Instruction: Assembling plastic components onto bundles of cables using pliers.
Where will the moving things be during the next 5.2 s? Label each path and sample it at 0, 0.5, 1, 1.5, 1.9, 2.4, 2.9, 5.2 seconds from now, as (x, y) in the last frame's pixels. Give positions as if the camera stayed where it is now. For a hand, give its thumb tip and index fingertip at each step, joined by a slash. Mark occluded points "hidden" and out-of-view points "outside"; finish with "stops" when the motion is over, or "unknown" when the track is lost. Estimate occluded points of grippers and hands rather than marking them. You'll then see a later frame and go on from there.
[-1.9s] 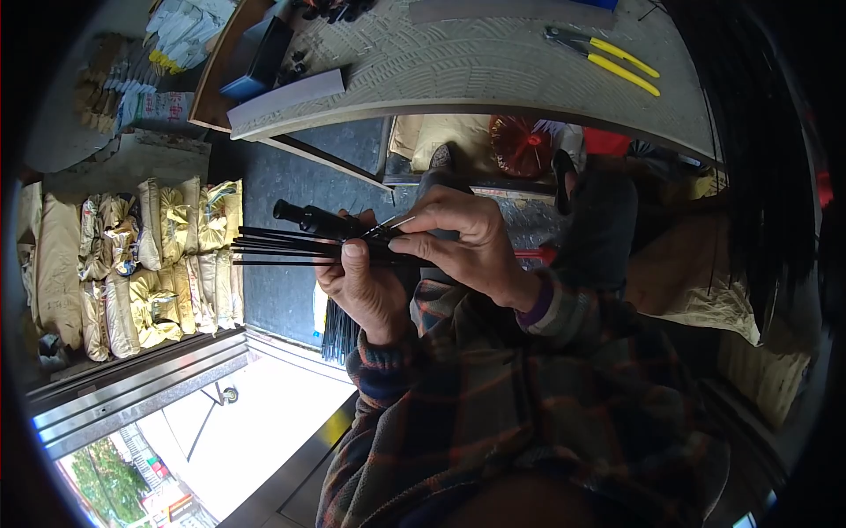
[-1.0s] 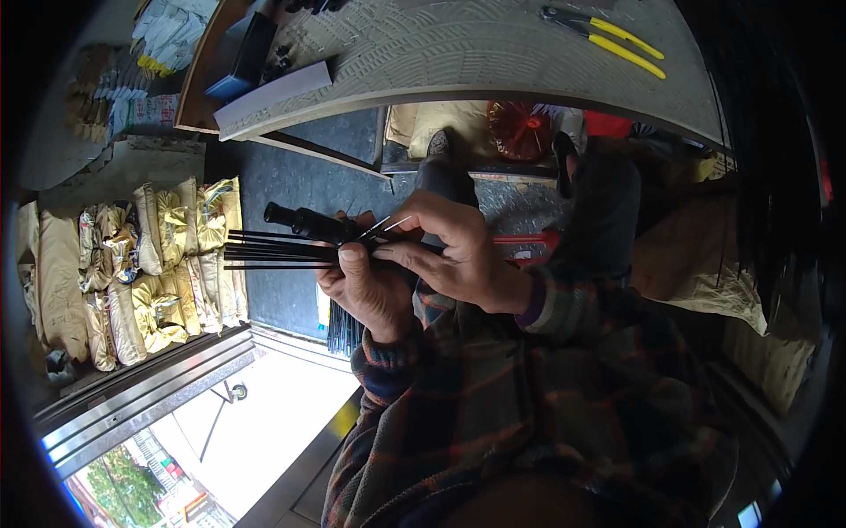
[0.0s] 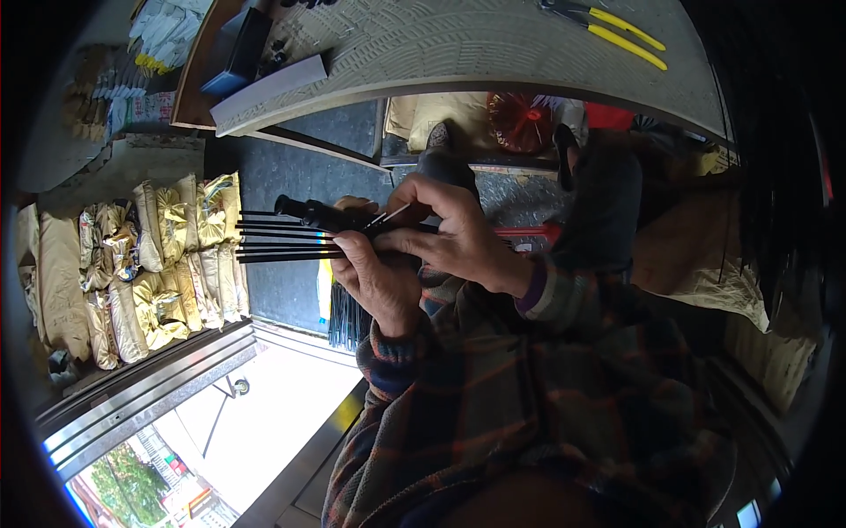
bundle of black umbrella ribs with plastic runner: (370, 238) (372, 240) (375, 240) (376, 261) (389, 242) (441, 235) (419, 223) (433, 295)
yellow-handled pliers: (598, 22) (598, 22) (598, 22) (598, 22) (598, 22) (598, 22) (598, 22) (550, 274)
left hand: (335, 245)/(353, 201) (330, 253)/(353, 208) (336, 254)/(370, 208) (354, 297)/(389, 236) (437, 229)/(415, 215) (475, 223)/(462, 208) (455, 220)/(445, 198) (495, 325)/(479, 254)
right hand: (382, 248)/(384, 222) (385, 245)/(389, 226) (388, 249)/(400, 233) (399, 266)/(390, 206) (420, 240)/(392, 196) (494, 204)/(501, 189) (534, 123)/(537, 108) (581, 324)/(549, 255)

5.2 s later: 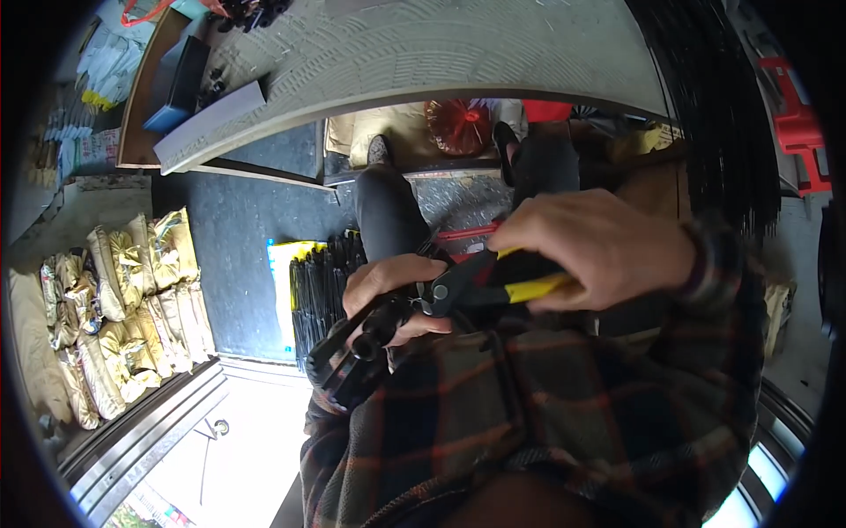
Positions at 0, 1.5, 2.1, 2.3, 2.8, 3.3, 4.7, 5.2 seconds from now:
bundle of black umbrella ribs with plastic runner: (390, 314) (367, 283) (336, 277) (344, 286) (333, 274) (332, 290) (329, 270) (320, 230)
yellow-handled pliers: (502, 275) (469, 234) (386, 192) (369, 186) (425, 195) (435, 246) (434, 227) (423, 263)
left hand: (457, 334)/(429, 267) (435, 295)/(380, 213) (375, 252)/(320, 216) (388, 260)/(334, 218) (372, 250)/(302, 192) (383, 275)/(328, 196) (313, 305)/(353, 225) (264, 252)/(370, 209)
right hand: (541, 318)/(499, 258) (485, 253)/(479, 231) (375, 258)/(372, 211) (364, 252)/(364, 214) (435, 175)/(397, 154) (463, 244)/(448, 219) (472, 222)/(442, 211) (447, 276)/(461, 293)

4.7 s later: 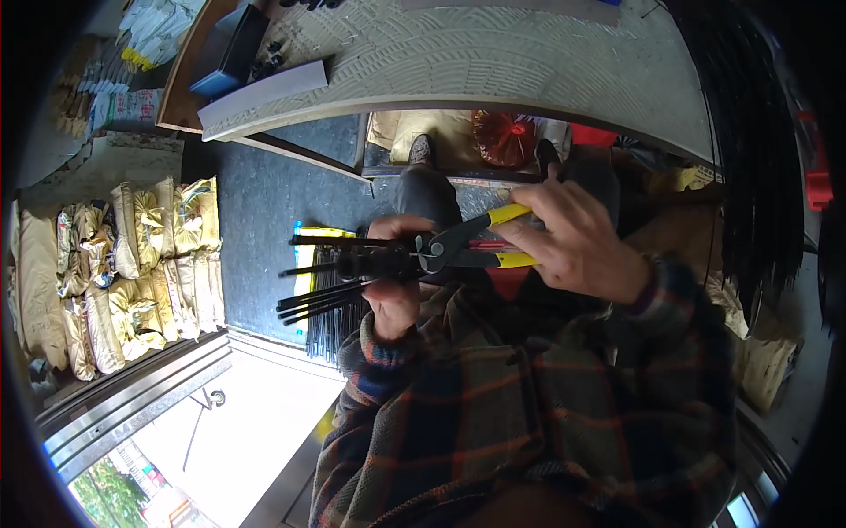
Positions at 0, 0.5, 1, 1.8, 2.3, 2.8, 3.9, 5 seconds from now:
bundle of black umbrella ribs with plastic runner: (386, 264) (385, 223) (374, 237) (380, 223) (401, 208) (388, 214) (465, 285) (428, 270)
yellow-handled pliers: (493, 239) (483, 273) (485, 226) (501, 35) outside (462, 17) (566, 225) (503, 224)
left hand: (369, 297)/(412, 223) (327, 235)/(435, 210) (320, 251)/(403, 206) (323, 227)/(384, 182) (368, 214)/(427, 188) (363, 223)/(420, 174) (440, 304)/(495, 266) (429, 283)/(457, 245)
right hand: (529, 240)/(504, 224) (506, 290)/(512, 308) (499, 255)/(490, 223) (485, 75)/(490, 72) outside (452, 84)/(452, 75) (500, 275)/(504, 257) (459, 272)/(468, 250)

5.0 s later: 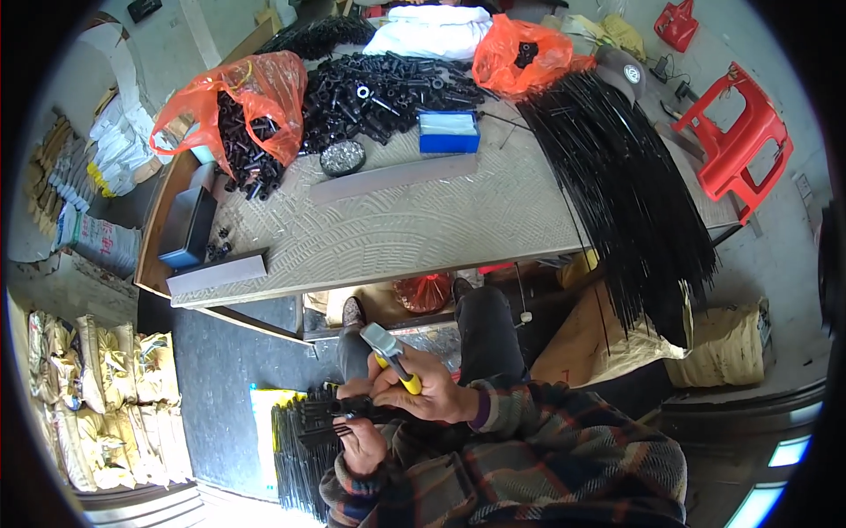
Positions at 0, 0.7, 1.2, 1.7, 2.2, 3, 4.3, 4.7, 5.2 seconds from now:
bundle of black umbrella ribs with plastic runner: (354, 409) (348, 409) (349, 407) (345, 410) (353, 419) (356, 387) (379, 360) (370, 396) (347, 390)
yellow-handled pliers: (397, 368) (412, 375) (401, 369) (408, 378) (428, 393) (424, 237) (427, 220) stops
left hand: (353, 416)/(375, 389) (326, 424)/(352, 391) (331, 419)/(353, 388) (343, 422)/(353, 381) (327, 438)/(378, 407) (342, 389)/(366, 370) (382, 351)/(368, 334) (375, 409)/(379, 395) (356, 400)/(361, 385)
right hand: (374, 406)/(377, 391) (442, 361)/(426, 356) (420, 354)/(409, 343) (430, 366)/(419, 358) (465, 397)/(445, 392) (430, 257)/(436, 232) (395, 356)/(403, 340) (303, 281)/(299, 284) (240, 232)/(228, 222)

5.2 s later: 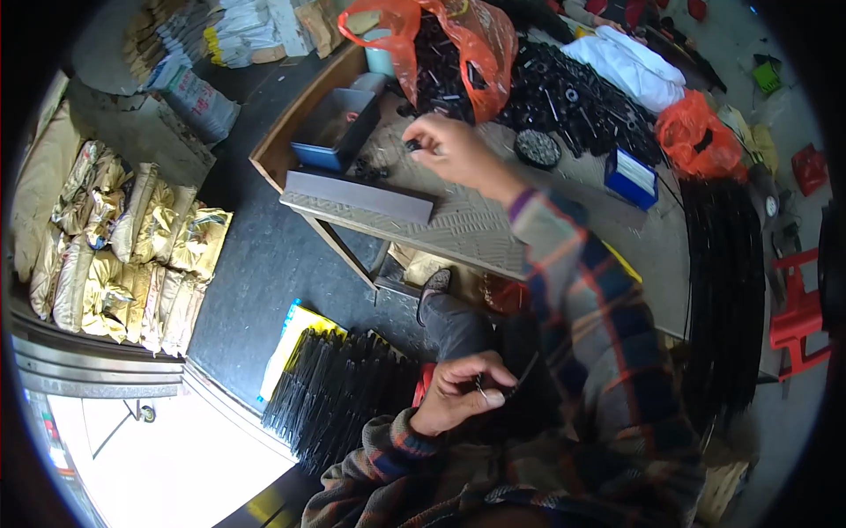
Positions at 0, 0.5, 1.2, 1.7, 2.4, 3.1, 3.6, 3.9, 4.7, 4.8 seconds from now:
bundle of black umbrella ribs with plastic runner: (494, 387) (581, 356) (602, 353) (596, 349) (590, 360) (530, 382) (516, 401) (517, 388) (508, 394) (501, 394)
small round black plastic cap: (412, 144) (603, 338) (616, 339) (615, 335) (592, 348) (529, 376) (515, 400) (512, 388) (482, 392) (480, 397)
left hand: (504, 402)/(508, 386) (592, 365)/(591, 331) (619, 357)/(617, 343) (609, 354)/(609, 331) (585, 372)/(585, 337) (526, 391)/(522, 363) (512, 414)/(511, 389) (507, 404)/(505, 383) (491, 400)/(491, 363) (492, 408)/(487, 369)
right hand: (416, 158)/(407, 141) (607, 352)/(602, 328) (633, 341)/(626, 330) (622, 354)/(627, 333) (599, 366)/(616, 346) (530, 405)/(538, 377) (526, 423)/(524, 397) (519, 395)/(534, 363) (503, 395)/(519, 383) (502, 388)/(513, 371)

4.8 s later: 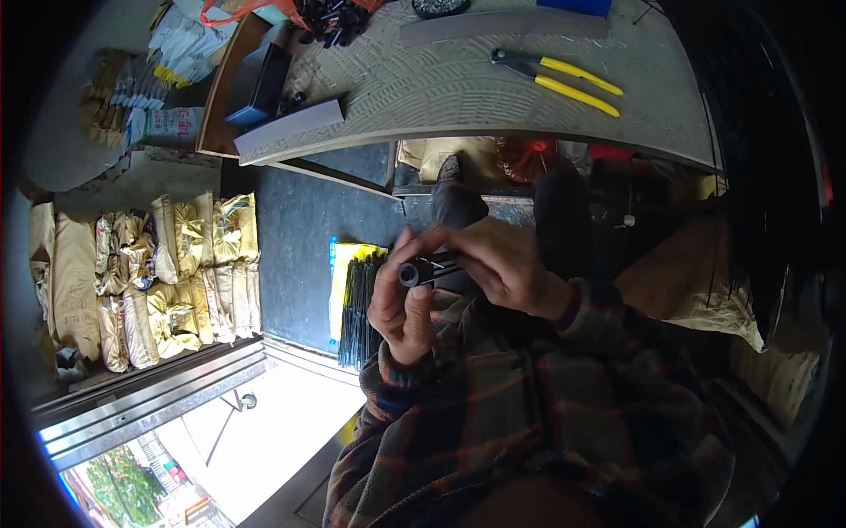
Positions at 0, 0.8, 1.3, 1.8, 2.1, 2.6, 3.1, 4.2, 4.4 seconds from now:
bundle of black umbrella ribs with plastic runner: (443, 267) (432, 269) (420, 267) (421, 281) (428, 276) (429, 263) (419, 266) (457, 282) (445, 276)
yellow-handled pliers: (547, 73) (549, 74) (574, 91) (516, 247) (512, 256) (508, 190) (516, 236) (545, 251) (534, 251)
small round black plastic cap: (410, 273) (418, 262) (406, 258) (413, 277) (421, 273) (420, 258) (411, 262) (449, 283) (437, 277)
left hand: (425, 284)/(414, 241) (413, 293)/(447, 243) (396, 284)/(440, 257) (414, 291)/(429, 254) (421, 284)/(427, 253) (402, 273)/(449, 241) (406, 279)/(436, 218) (487, 329)/(481, 254) (471, 316)/(466, 247)
right hand: (457, 260)/(449, 237) (564, 96)/(578, 81) (553, 132)/(556, 122) (542, 240)/(517, 216) (504, 259)/(498, 250) (493, 173)/(456, 164) (520, 227)/(515, 224) (565, 263)/(548, 238) (555, 258)/(541, 242)

